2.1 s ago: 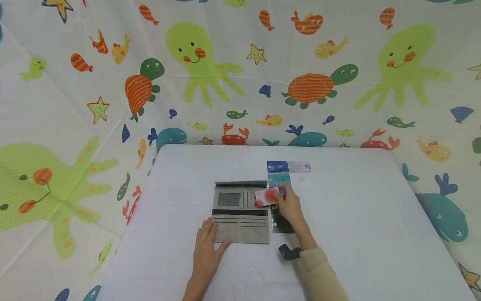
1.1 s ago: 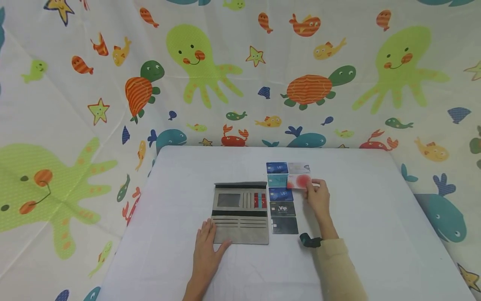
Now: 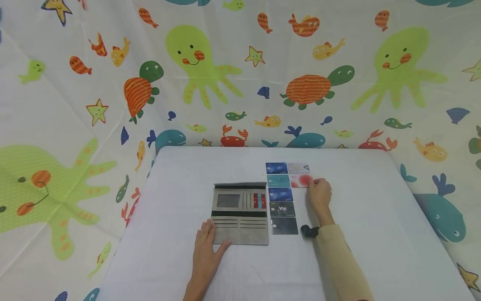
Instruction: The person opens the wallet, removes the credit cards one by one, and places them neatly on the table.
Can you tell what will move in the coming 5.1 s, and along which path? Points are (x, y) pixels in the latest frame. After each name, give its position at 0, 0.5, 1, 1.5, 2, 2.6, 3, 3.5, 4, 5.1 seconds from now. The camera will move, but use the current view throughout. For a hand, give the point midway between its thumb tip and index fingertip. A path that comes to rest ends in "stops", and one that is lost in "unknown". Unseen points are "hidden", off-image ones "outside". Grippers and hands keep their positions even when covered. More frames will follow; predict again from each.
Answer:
right hand: (310, 182) (311, 182) (310, 181) (309, 182) (298, 181) (282, 185) (275, 190) (266, 193) (258, 196) (253, 196)

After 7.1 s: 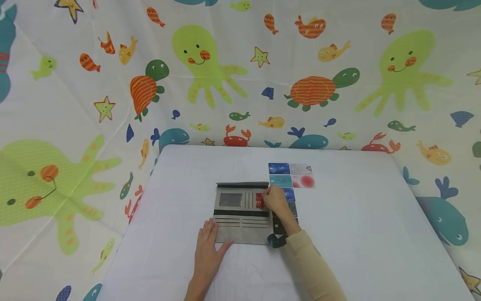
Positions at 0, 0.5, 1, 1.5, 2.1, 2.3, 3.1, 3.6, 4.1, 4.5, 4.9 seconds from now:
red VIP card: (260, 200) (260, 199) (260, 199) (261, 199) (262, 200) (262, 200) (263, 200) (265, 200) (268, 197) (279, 194) (293, 191)
right hand: (259, 197) (257, 202) (256, 204) (256, 204) (258, 204) (259, 205) (262, 207) (267, 204) (274, 197) (287, 196) (300, 194)

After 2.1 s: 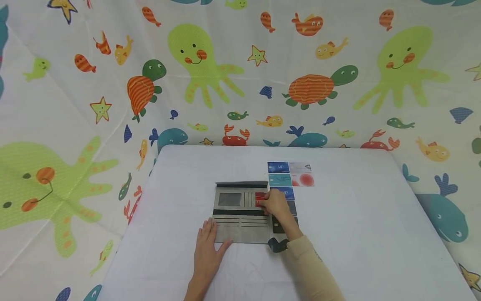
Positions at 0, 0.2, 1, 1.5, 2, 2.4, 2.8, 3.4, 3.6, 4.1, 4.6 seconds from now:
red VIP card: (261, 199) (261, 199) (263, 199) (264, 199) (267, 196) (279, 193) (293, 190) (305, 190) stops
right hand: (257, 203) (258, 204) (261, 206) (266, 204) (273, 197) (286, 195) (300, 193) (312, 194) stops

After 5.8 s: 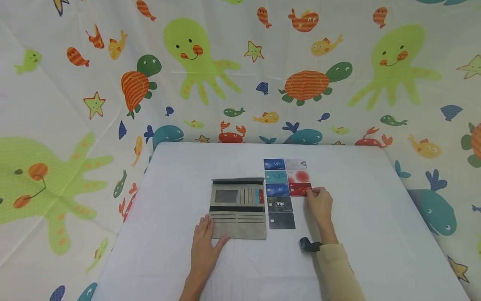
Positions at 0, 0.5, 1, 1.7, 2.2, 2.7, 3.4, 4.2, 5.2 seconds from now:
right hand: (308, 191) (295, 187) (280, 186) (264, 188) (256, 190) (252, 192) (253, 192) (254, 191) (258, 191)

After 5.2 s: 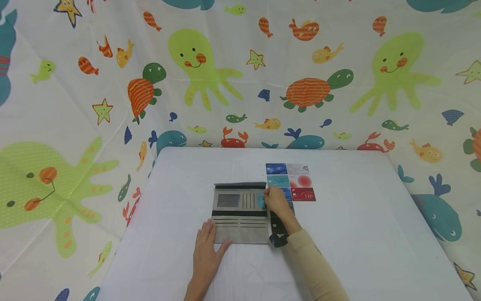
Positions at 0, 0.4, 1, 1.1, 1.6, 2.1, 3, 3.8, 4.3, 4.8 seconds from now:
teal card: (261, 201) (261, 200) (261, 199) (261, 199) (262, 199) (263, 200) (263, 200) (267, 200) (271, 197) (283, 199)
right hand: (261, 196) (260, 198) (258, 202) (258, 202) (259, 202) (261, 202) (262, 202) (272, 203) (277, 197) (290, 200)

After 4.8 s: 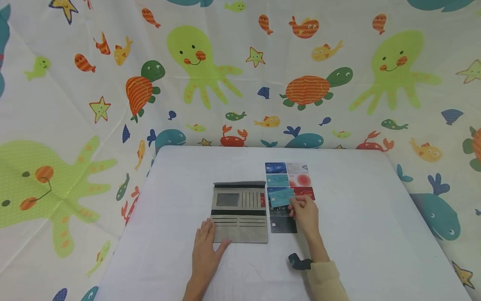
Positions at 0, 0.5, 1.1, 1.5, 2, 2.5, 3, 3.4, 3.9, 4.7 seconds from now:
teal card: (282, 197) (301, 201) (307, 207) stops
right hand: (289, 199) (309, 204) (317, 210) (315, 211) (315, 212) (315, 212) (315, 211) (311, 207) (292, 200) (271, 198)

